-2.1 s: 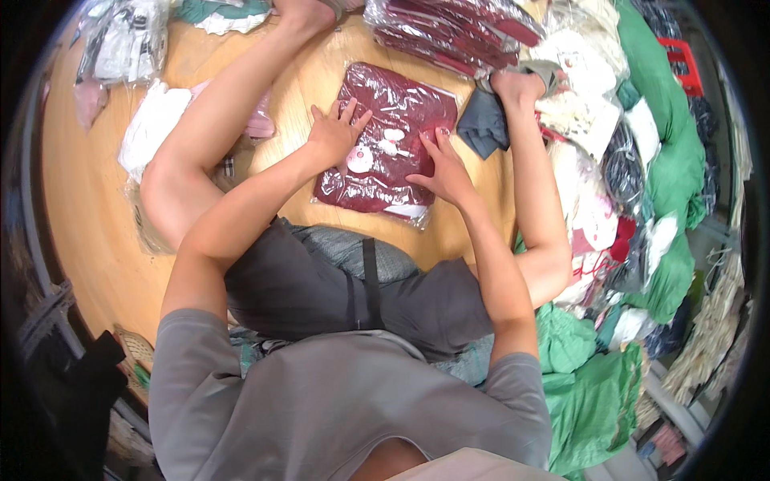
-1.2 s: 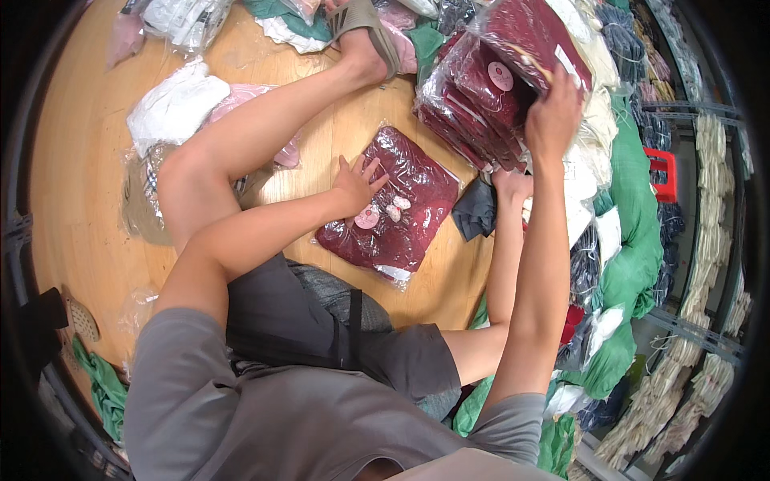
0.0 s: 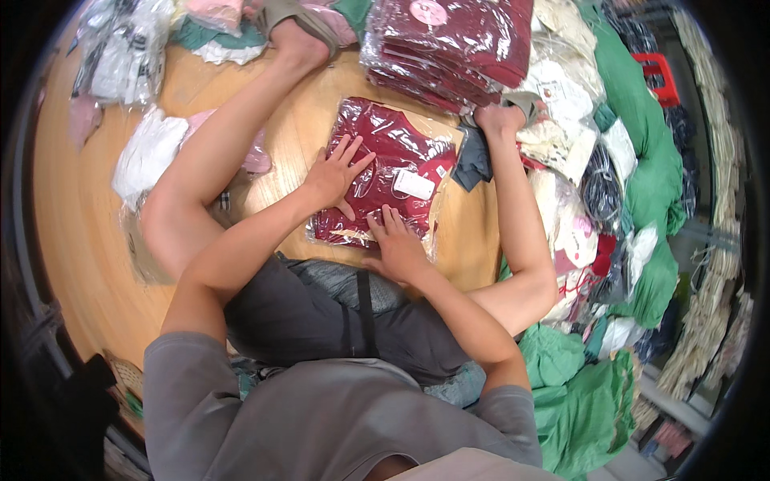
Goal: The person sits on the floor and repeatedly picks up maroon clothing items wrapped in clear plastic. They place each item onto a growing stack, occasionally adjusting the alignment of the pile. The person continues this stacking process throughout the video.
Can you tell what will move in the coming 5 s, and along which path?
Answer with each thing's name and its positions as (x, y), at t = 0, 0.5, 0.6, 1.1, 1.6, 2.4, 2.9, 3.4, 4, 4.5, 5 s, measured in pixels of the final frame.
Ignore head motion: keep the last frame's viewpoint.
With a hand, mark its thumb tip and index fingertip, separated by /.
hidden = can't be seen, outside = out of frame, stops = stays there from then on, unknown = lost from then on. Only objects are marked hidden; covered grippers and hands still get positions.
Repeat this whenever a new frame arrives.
maroon garment in clear plastic with bow: (452, 24) (464, 11) (465, 17) (461, 56) (396, 186) (374, 190) (381, 186) stops
left hand: (346, 219)/(373, 153) (351, 222)/(373, 154) (353, 221)/(375, 154) (351, 221)/(372, 155) (341, 169)/(353, 153) (347, 155)/(337, 116) (359, 177)/(350, 117) (358, 188)/(358, 131) (359, 187)/(363, 137) (360, 188)/(364, 137) (359, 206)/(374, 154)
right hand: (367, 257)/(373, 216) (439, 53)/(469, 10) (438, 58)/(467, 12) (458, 127)/(464, 81) (385, 245)/(385, 217) (404, 196)/(450, 169) (405, 189)/(445, 167) (406, 189)/(444, 164) (408, 190)/(447, 165) (409, 189)/(446, 165) (418, 183)/(451, 160)

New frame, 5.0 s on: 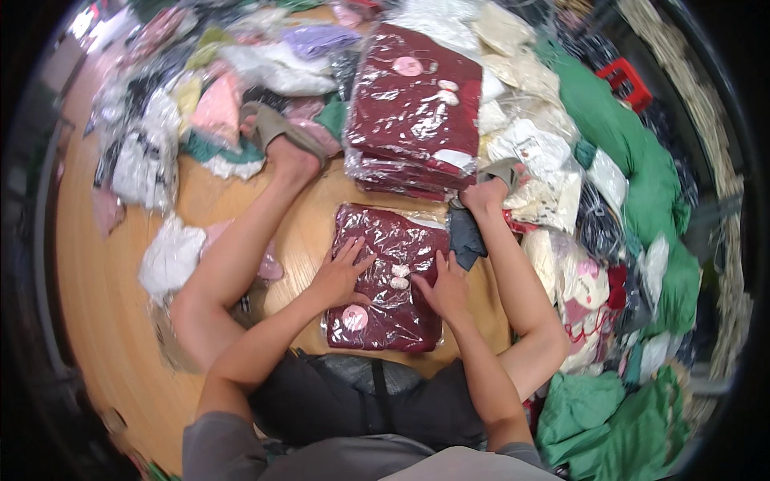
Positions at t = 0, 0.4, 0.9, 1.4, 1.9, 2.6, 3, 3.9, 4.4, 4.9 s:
maroon garment in clear plastic with bow: (417, 96) (417, 96) (420, 82) (397, 249) (392, 282) (391, 281) (391, 281) (391, 281) hidden hidden
maroon garment in clear plastic with bow: hidden hidden (417, 116) (417, 116) (417, 116) (417, 116) (417, 116) (429, 124) (392, 296) (392, 286)
left hand: (366, 302)/(373, 253) (369, 304)/(376, 253) (370, 303)/(377, 254) (353, 245)/(355, 236) (363, 253)/(342, 210) (367, 285)/(367, 235) (344, 211)/(337, 189) (383, 112)/(383, 114) (351, 277)/(333, 271) (354, 272)/(336, 269)
right hand: (417, 274)/(444, 246) (415, 180)/(438, 143) (442, 133)/(437, 118) (414, 331)/(401, 306) (377, 359)/(386, 319) (375, 346)/(383, 295) (384, 328)/(391, 296) (406, 304)/(407, 287) (444, 264)/(439, 258) (438, 270)/(458, 246)

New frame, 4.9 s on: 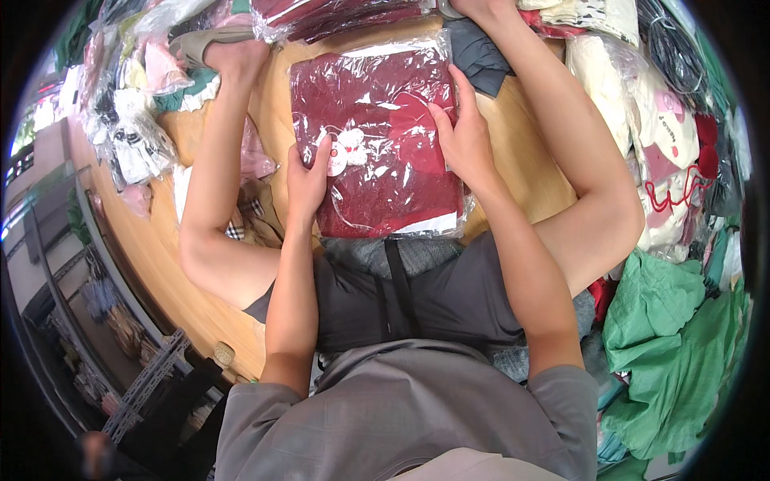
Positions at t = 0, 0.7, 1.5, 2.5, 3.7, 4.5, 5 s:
maroon garment in clear plastic with bow: (337, 6) (337, 6) outside outside (381, 148) (390, 186) hidden
maroon garment in clear plastic with bow: hidden hidden hidden outside outside (339, 62) (391, 147)
left hand: (327, 139)/(317, 141) (299, 107)/(282, 111) outside (210, 6)/(218, 1) (273, 94)/(261, 96) (251, 91)/(269, 73) (333, 216)/(334, 196)
right hand: (433, 105)/(455, 66) (415, 111)/(455, 74) (415, 111)/(454, 73) (409, 113)/(450, 76) (416, 100)/(441, 79) (431, 105)/(447, 74) (454, 90)/(455, 76)

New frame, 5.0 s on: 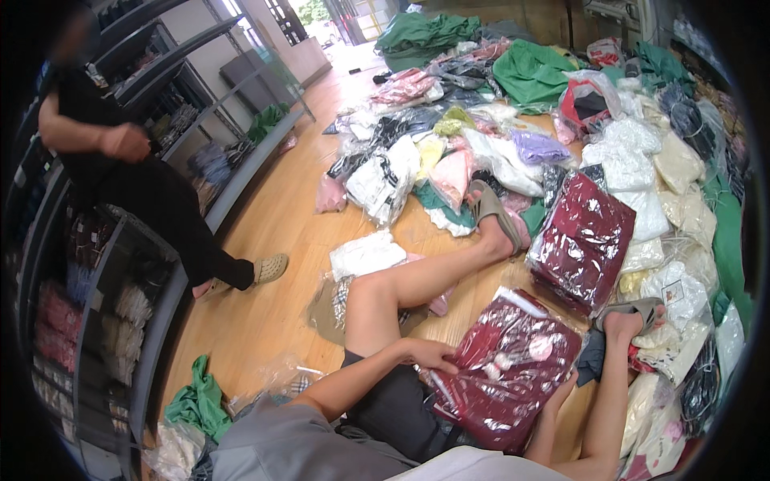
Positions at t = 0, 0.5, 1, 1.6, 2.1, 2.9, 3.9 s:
maroon garment in clear plastic with bow: (505, 370) (505, 370) (501, 376) (510, 363) (509, 363) (521, 351) (521, 355)
maroon garment in clear plastic: (586, 234) (586, 234) (586, 234) (586, 234) (586, 234) (586, 234) (602, 252)
left hand: (459, 373)/(463, 364) (490, 348)/(476, 330) (483, 352)/(477, 341) (497, 334)/(484, 316) (499, 331)/(488, 327) (511, 316)/(499, 310) (575, 229)/(571, 231)
right hand: (561, 368)/(566, 361) (563, 365)/(560, 359) (572, 370)/(567, 378) (553, 367)/(566, 371) (539, 368)/(555, 377) (549, 358)/(565, 364) (551, 364)/(566, 366)

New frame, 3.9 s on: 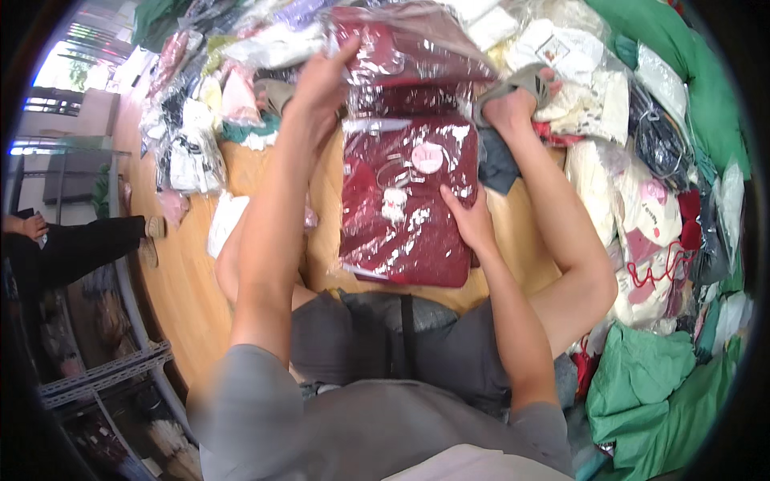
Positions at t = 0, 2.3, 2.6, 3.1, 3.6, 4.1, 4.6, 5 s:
maroon garment in clear plastic: (409, 46) (402, 214) (401, 214) (401, 214) hidden hidden hidden hidden
maroon garment in clear plastic: hidden (397, 59) (398, 56) (396, 91) (402, 211) (407, 214) stops
left hand: (356, 47)/(357, 51) (365, 108)/(339, 98) (378, 98)/(350, 94) (337, 76)/(344, 66) (354, 264)/(349, 240) (385, 207)/(352, 169) (388, 205)/(356, 168) (389, 194)/(360, 156)
right hand: (445, 191)/(470, 179) (408, 227)/(431, 177) (408, 223)/(431, 173) (411, 216)/(435, 169) (439, 202)/(464, 168) (465, 178)/(463, 164) (451, 185)/(470, 155) (452, 186)/(471, 155)

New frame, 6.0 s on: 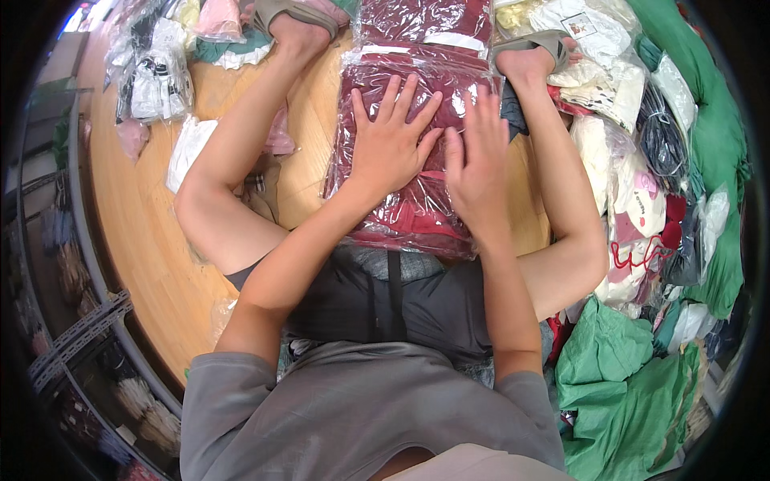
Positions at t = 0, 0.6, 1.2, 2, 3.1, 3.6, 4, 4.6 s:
maroon garment in clear plastic with bow: (425, 22) (425, 22) (425, 22) outside (413, 126) (416, 154) (415, 142) (415, 142)
left hand: (437, 133)/(439, 95) (417, 115)/(397, 73) (415, 108)/(394, 69) (388, 16)/(360, 9) (355, 191)/(357, 173) (337, 216)/(329, 185) (370, 134)/(348, 87) (400, 132)/(390, 85)
right hand: (448, 135)/(467, 96) (419, 124)/(447, 88) (421, 115)/(443, 80) (373, 138)/(435, 90) (400, 144)/(428, 105) (484, 156)/(507, 128) (540, 125)/(549, 110) (437, 136)/(470, 101)

